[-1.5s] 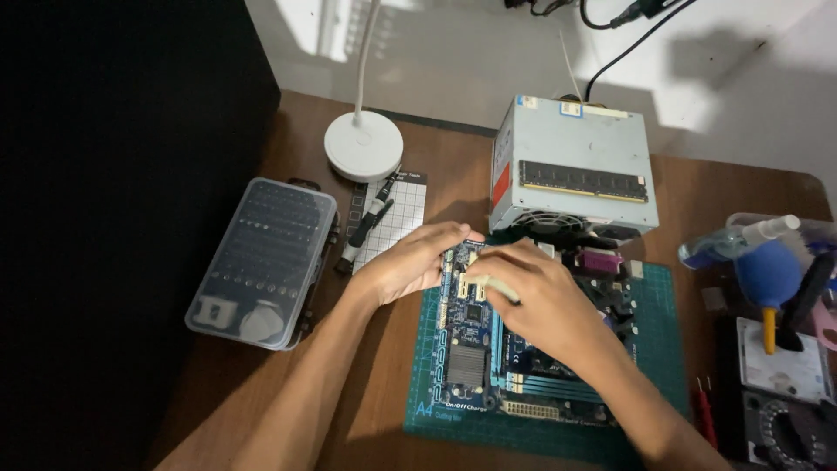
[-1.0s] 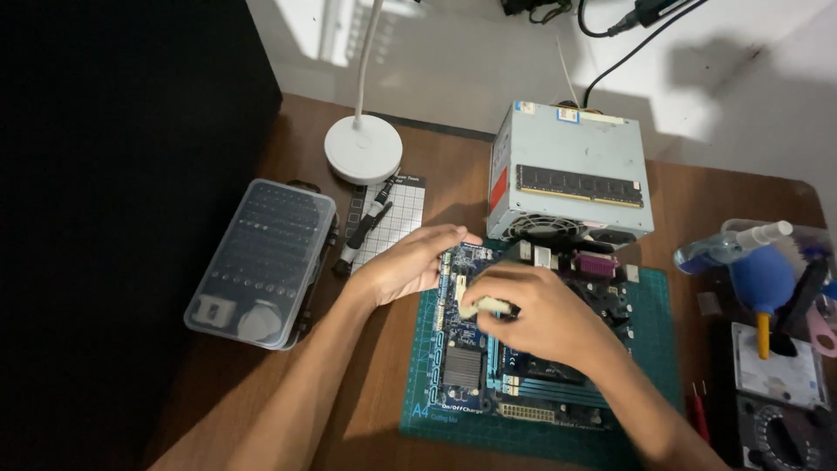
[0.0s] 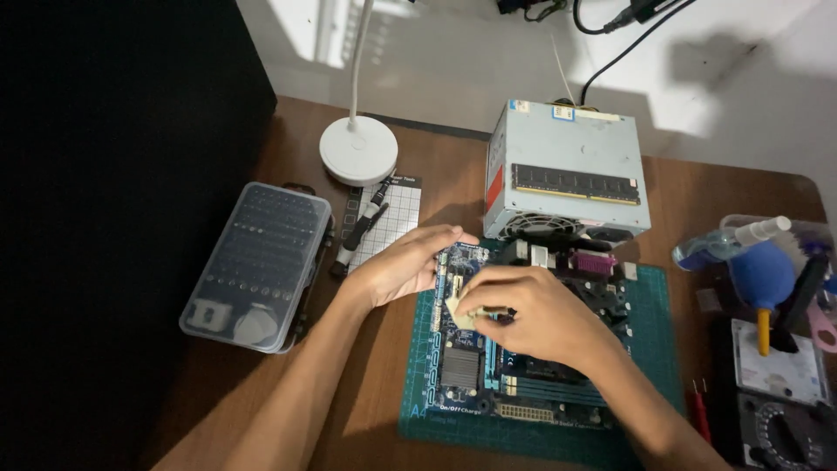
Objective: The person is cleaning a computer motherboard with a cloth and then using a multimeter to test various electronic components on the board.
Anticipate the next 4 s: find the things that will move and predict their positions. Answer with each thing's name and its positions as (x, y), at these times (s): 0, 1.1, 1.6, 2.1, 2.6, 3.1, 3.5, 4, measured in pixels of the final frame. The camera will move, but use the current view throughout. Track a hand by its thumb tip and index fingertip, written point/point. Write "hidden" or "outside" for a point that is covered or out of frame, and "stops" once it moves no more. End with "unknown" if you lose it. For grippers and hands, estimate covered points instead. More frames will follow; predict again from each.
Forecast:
beige cleaning cloth: (466, 311) (470, 289) (471, 297) (467, 297) (461, 287) (466, 287) (460, 257) (468, 264)
left hand: (454, 232)/(473, 244) (446, 235)/(463, 244) (460, 228)/(479, 238) (458, 229)/(475, 238) (454, 231)/(473, 242) (448, 235)/(464, 245) (452, 233)/(470, 244) (468, 247)/(473, 248)
right hand: (476, 313)/(467, 322) (475, 301)/(455, 273) (483, 303)/(448, 275) (470, 314)/(448, 297) (481, 293)/(457, 292) (486, 288)/(466, 290) (484, 293)/(452, 262) (491, 274)/(467, 267)

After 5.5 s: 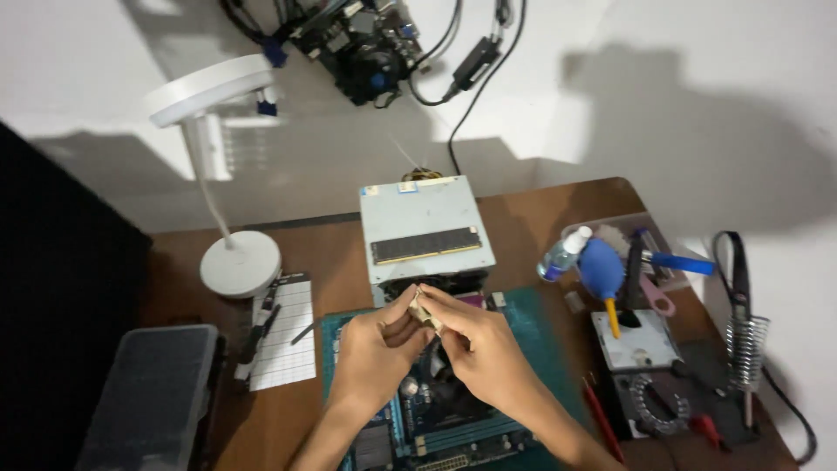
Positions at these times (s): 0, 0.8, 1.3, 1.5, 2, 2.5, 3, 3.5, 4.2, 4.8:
beige cleaning cloth: (422, 311) (537, 313) (625, 268) (628, 256) (628, 248) (622, 239) (618, 242) stops
left hand: (427, 336)/(415, 286) (522, 311)/(566, 291) (612, 288)/(625, 262) (618, 293)/(630, 249) (616, 281)/(620, 243) (621, 294)/(620, 249) (622, 307)/(616, 262) (617, 318)/(637, 283) (595, 412)/(588, 388) (574, 400)/(577, 398)
right hand: (442, 333)/(419, 291) (552, 317)/(556, 292) (638, 275)/(639, 252) (650, 273)/(642, 242) (639, 255)/(637, 243) (639, 256)/(642, 246) (638, 258)/(642, 248) (654, 276)/(660, 264) (649, 282)/(652, 273) (630, 286)/(631, 274)

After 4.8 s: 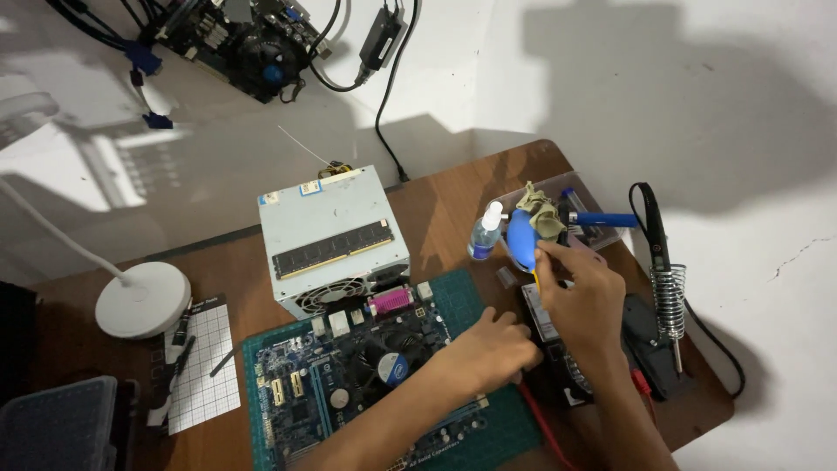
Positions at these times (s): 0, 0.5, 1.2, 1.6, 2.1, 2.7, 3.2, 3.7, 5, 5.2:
red multimeter probe: (524, 389) (479, 353) (397, 331) (378, 334) (344, 335) (289, 334) (278, 348) (259, 366) (307, 389) (313, 384)
black multimeter probe: hidden (489, 350) (411, 325) (388, 323) (353, 321) (350, 326) (353, 325) (338, 332) (355, 343) (354, 345)
left hand: (511, 376)/(514, 373) (470, 346)/(462, 339) (380, 317)/(371, 315) (365, 317)/(355, 320) (352, 326)/(329, 292) (301, 336)/(300, 318) (293, 368)/(277, 327) (274, 370)/(273, 361) (312, 398)/(314, 384) (321, 396)/(316, 393)
right hand: (541, 255)/(541, 242) (474, 289)/(473, 284) (413, 347)/(417, 350) (389, 355)/(403, 358) (351, 348)/(386, 352) (356, 328)/(346, 325) (356, 334)/(340, 322) (334, 333)/(325, 333) (331, 356)/(329, 348) (328, 357)/(328, 349)

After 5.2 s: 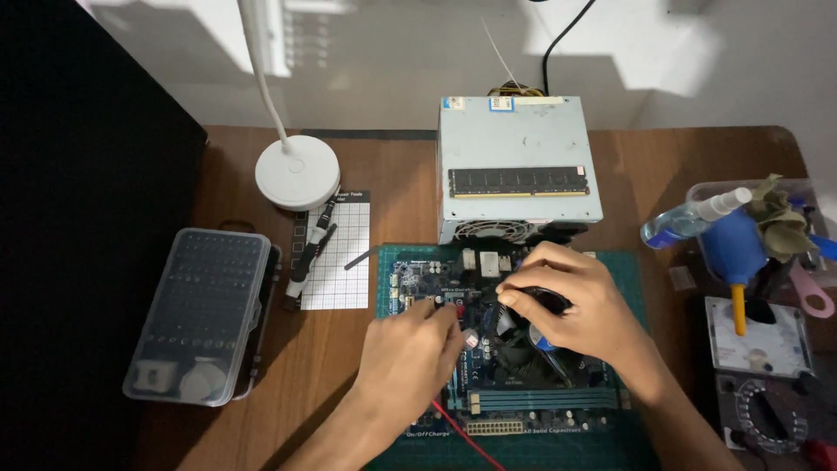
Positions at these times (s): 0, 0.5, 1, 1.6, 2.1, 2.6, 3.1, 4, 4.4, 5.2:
red multimeter probe: (456, 315) (457, 313) (458, 311) (435, 294) (425, 291) (428, 287) (425, 287) (424, 295) (425, 309) (424, 311)
black multimeter probe: (534, 296) (518, 306) (516, 305) (507, 286) (486, 299) (487, 294) (482, 296) (491, 296) (494, 310) (494, 312)
left hand: (459, 329)/(452, 324) (462, 329)/(445, 336) (458, 331)/(446, 332) (431, 308)/(423, 320) (418, 304)/(410, 327) (422, 303)/(416, 309) (421, 300)/(414, 309) (415, 305)/(407, 328) (413, 320)/(406, 339) (413, 321)/(407, 335)
right hand: (500, 298)/(500, 288) (491, 308)/(494, 298) (488, 310)/(491, 298) (495, 290)/(490, 278) (474, 303)/(463, 289) (474, 301)/(464, 284) (473, 306)/(463, 284) (480, 301)/(467, 278) (478, 313)/(462, 298) (475, 315)/(463, 303)

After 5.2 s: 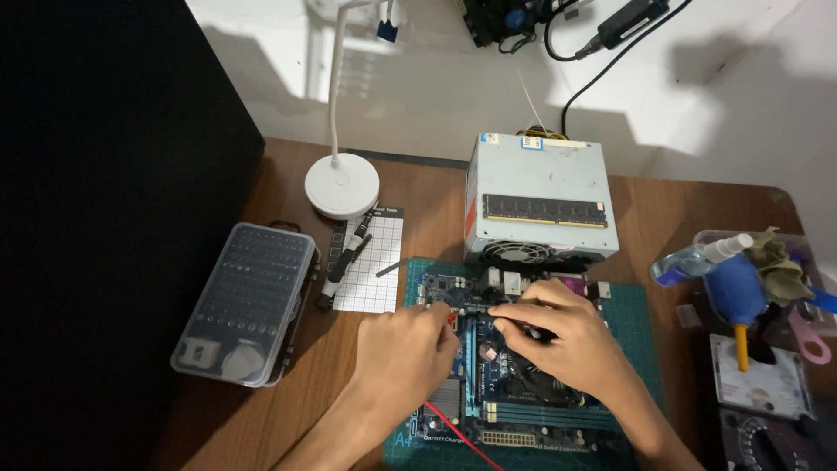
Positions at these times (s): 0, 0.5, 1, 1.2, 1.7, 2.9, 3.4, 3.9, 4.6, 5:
red multimeter probe: (450, 319) (445, 329) (444, 328) (444, 328) (439, 350) (435, 334) (435, 335) (435, 335) (436, 357) (434, 357)
black multimeter probe: (518, 323) (516, 327) (509, 332) (509, 336) (508, 346) (503, 343) (502, 342) (504, 339) (505, 353) (504, 350)
left hand: (438, 328)/(432, 341) (431, 337)/(424, 351) (431, 335)/(425, 350) (429, 337)/(423, 352) (432, 353)/(419, 365) (424, 341)/(415, 355) (425, 339)/(415, 356) (423, 338)/(415, 356) (431, 358)/(416, 370) (428, 357)/(414, 374)
right hand: (500, 324)/(490, 312) (502, 329)/(490, 318) (496, 332)/(484, 319) (497, 332)/(485, 322) (493, 345)/(483, 338) (488, 346)/(479, 335) (487, 343)/(478, 334) (491, 339)/(482, 330) (488, 353)/(479, 350) (488, 348)/(482, 343)

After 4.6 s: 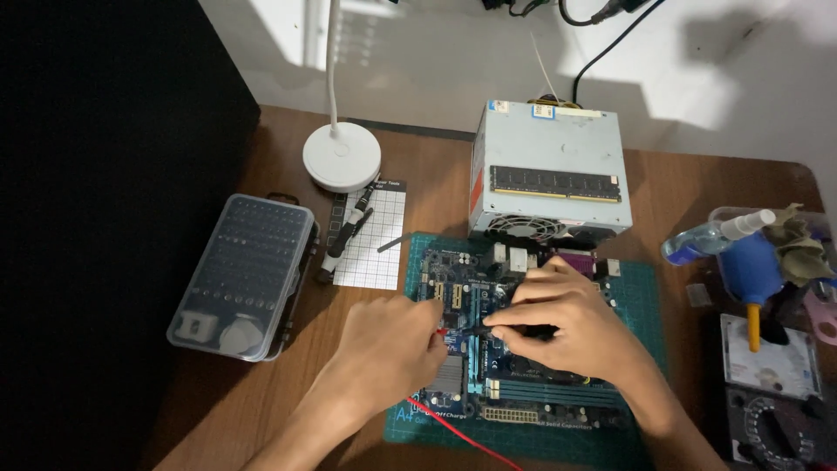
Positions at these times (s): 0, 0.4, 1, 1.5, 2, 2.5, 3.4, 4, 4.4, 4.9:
red multimeter probe: (439, 334) (438, 334) (436, 326) (483, 293) (486, 312) (482, 307) (487, 302) stops
black multimeter probe: (511, 331) (509, 327) (528, 299) (565, 271) (568, 280) (552, 279) (554, 285) (552, 284) (558, 282) (551, 288)
left hand: (434, 335)/(418, 347) (431, 334)/(417, 351) (431, 327)/(417, 340) (488, 298)/(489, 297) (494, 312)/(491, 313) (485, 317)/(476, 320) (488, 317)/(479, 314) (489, 318)/(479, 317) (490, 318)/(482, 313) (490, 317)/(477, 323)
right hand: (493, 330)/(483, 327) (493, 325)/(487, 320) (515, 298)/(503, 287) (545, 273)/(541, 263) (546, 281)/(556, 276) (534, 283)/(530, 269) (534, 283)/(538, 288) (534, 284)/(537, 290) (542, 281)/(543, 279) (534, 290)/(538, 293)

